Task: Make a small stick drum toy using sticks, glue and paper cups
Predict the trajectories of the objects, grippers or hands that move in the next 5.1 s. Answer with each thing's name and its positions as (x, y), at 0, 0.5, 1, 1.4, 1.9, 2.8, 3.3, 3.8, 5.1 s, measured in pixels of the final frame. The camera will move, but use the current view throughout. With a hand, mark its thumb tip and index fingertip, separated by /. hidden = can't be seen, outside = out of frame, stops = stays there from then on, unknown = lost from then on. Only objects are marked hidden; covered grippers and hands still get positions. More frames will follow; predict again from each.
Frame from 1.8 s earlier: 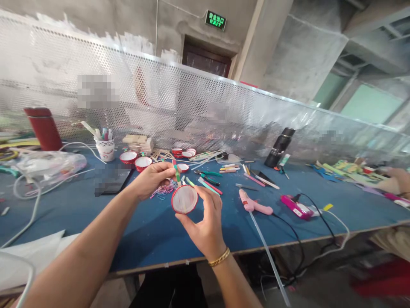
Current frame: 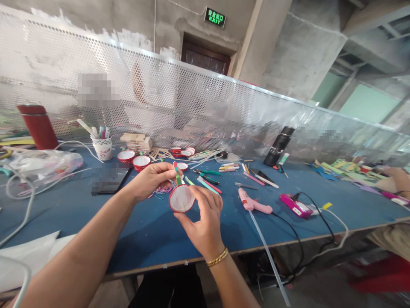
red-rimmed paper cup drum with colored handle: (182, 198) (182, 198) (182, 198) (183, 197) (187, 194) (189, 194) (190, 194) (190, 194) (187, 197)
left hand: (180, 172)/(178, 177) (180, 173)/(178, 177) (181, 174)/(179, 176) (181, 174)/(184, 174) (187, 182)/(189, 188) (186, 180)/(188, 188) (186, 181)/(189, 189) (189, 184)/(192, 186) (196, 188)/(184, 191)
right hand: (176, 210)/(189, 187) (176, 209)/(190, 188) (176, 208)/(191, 187) (178, 207)/(192, 186) (181, 203)/(197, 185) (183, 202)/(198, 185) (184, 200)/(198, 186) (185, 200)/(198, 186) (181, 200)/(194, 187)

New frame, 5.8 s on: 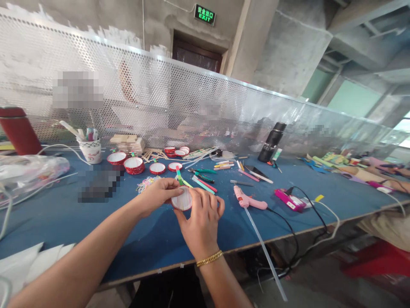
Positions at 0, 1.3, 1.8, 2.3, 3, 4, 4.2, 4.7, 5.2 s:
red-rimmed paper cup drum with colored handle: (182, 198) (123, 211) hidden hidden (116, 212) stops
long thin wooden stick: hidden hidden hidden hidden hidden hidden hidden (178, 140) (148, 230)
left hand: (189, 191)/(181, 193) (119, 202)/(121, 202) unknown
right hand: (175, 202)/(189, 189) (184, 203)/(192, 190) (184, 203)/(191, 191) (184, 203)/(190, 190) (188, 155)/(189, 155) (184, 158)/(182, 160) (183, 158)/(182, 160) (192, 149)/(192, 152) (177, 234)/(185, 239)

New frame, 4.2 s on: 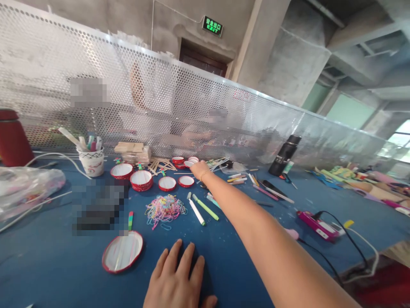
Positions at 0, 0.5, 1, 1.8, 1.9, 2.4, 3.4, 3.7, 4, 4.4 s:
long thin wooden stick: hidden (201, 155) (181, 299) (184, 269) (185, 267) (189, 269) (152, 270) (157, 280) (164, 288) (158, 304)
green-handled cutting pliers: (219, 191) (219, 191) (219, 191) (219, 191) (219, 191) (219, 191) outside outside outside outside
left hand: (206, 294)/(204, 259) (211, 281)/(207, 256) (223, 300)/outside (200, 258)/(198, 272) (199, 259)/(199, 270) (203, 262)/(202, 275) (167, 257)/(171, 273) (173, 266)/(177, 283) (182, 275)/(184, 299) (193, 279)/outside
right hand: (194, 169)/(193, 172) (219, 166)/(217, 169) (223, 305)/outside (231, 206)/(228, 200) (228, 198)/(222, 184) (228, 201)/(219, 183) outside outside outside outside

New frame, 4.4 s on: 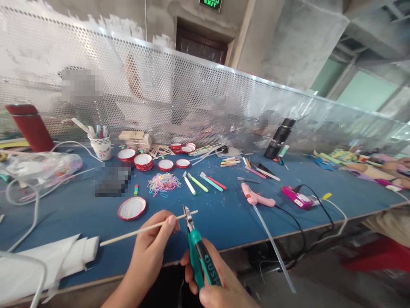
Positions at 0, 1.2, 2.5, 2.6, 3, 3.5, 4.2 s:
long thin wooden stick: (152, 227) (153, 231) (150, 243) (149, 247) (147, 251) (146, 244) (144, 244)
green-handled cutting pliers: (198, 248) (193, 243) (199, 257) (199, 258) stops
left hand: (174, 214)/(176, 234) (168, 216)/(172, 233) (179, 220)/(180, 238) (181, 222)/(181, 239) (178, 221)/(176, 247) (178, 221)/(175, 247) (174, 220)/(170, 250)
right hand: (202, 304)/(186, 259) (186, 251)/(180, 230) outside/(188, 266) outside/(187, 267) outside/(187, 274) outside/(187, 274) outside/(183, 265)

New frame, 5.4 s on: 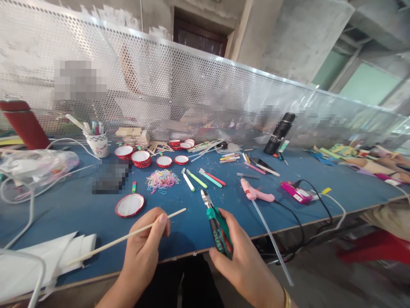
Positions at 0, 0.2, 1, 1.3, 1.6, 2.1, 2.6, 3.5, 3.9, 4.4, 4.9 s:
long thin wooden stick: (131, 234) (131, 236) (138, 239) (138, 238) (146, 221) (149, 194) (146, 198) (143, 202) (139, 205) (139, 204) (139, 201)
green-handled cutting pliers: (216, 223) (214, 222) (194, 253) (194, 252) (193, 238) (193, 214) (192, 216) (191, 220) (190, 223) (188, 221) (190, 220)
left hand: (164, 212)/(166, 236) (164, 215)/(166, 237) (171, 216)/(171, 244) (172, 216)/(171, 242) (177, 203)/(174, 228) (180, 183)/(179, 202) (180, 185)/(177, 205) (174, 187)/(171, 212) (175, 191)/(169, 214) (170, 188)/(170, 214) (174, 188)/(168, 212)
right hand: (213, 251)/(215, 211) (214, 250)/(216, 210) outside/(179, 258) outside/(181, 255) (192, 286)/(183, 242) (188, 245)/(184, 222) (188, 251)/(184, 225) (188, 257)/(182, 231) (190, 263)/(182, 235) (185, 261)/(182, 236) (188, 256)/(185, 233)

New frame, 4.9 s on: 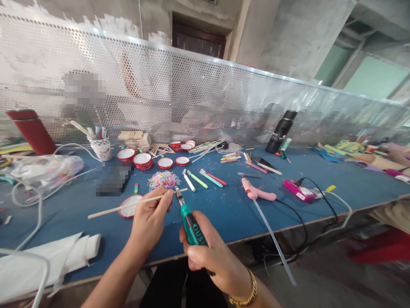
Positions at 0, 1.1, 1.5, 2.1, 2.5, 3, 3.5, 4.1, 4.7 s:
long thin wooden stick: (140, 203) (149, 191) (150, 189) (149, 179) (151, 184) (147, 189) (144, 191) (138, 186) hidden
green-handled cutting pliers: (189, 220) (193, 209) (191, 207) (210, 211) (218, 208) (221, 224) stops
left hand: (173, 189)/(167, 212) (174, 188)/(177, 209) (169, 188)/(169, 183) (161, 174)/(164, 179) (166, 180)/(166, 185) (166, 185)/(170, 188) (166, 186)/(166, 192) (158, 180)/(166, 182) (177, 191)/(181, 185)
right hand: (187, 254)/(184, 233) (188, 240)/(186, 220) (187, 233)/(188, 215) (211, 233)/(212, 202) (214, 215)/(220, 195) (182, 184)/(185, 192) (175, 185)/(181, 191) (184, 171)/(180, 183) (188, 190)/(189, 194)

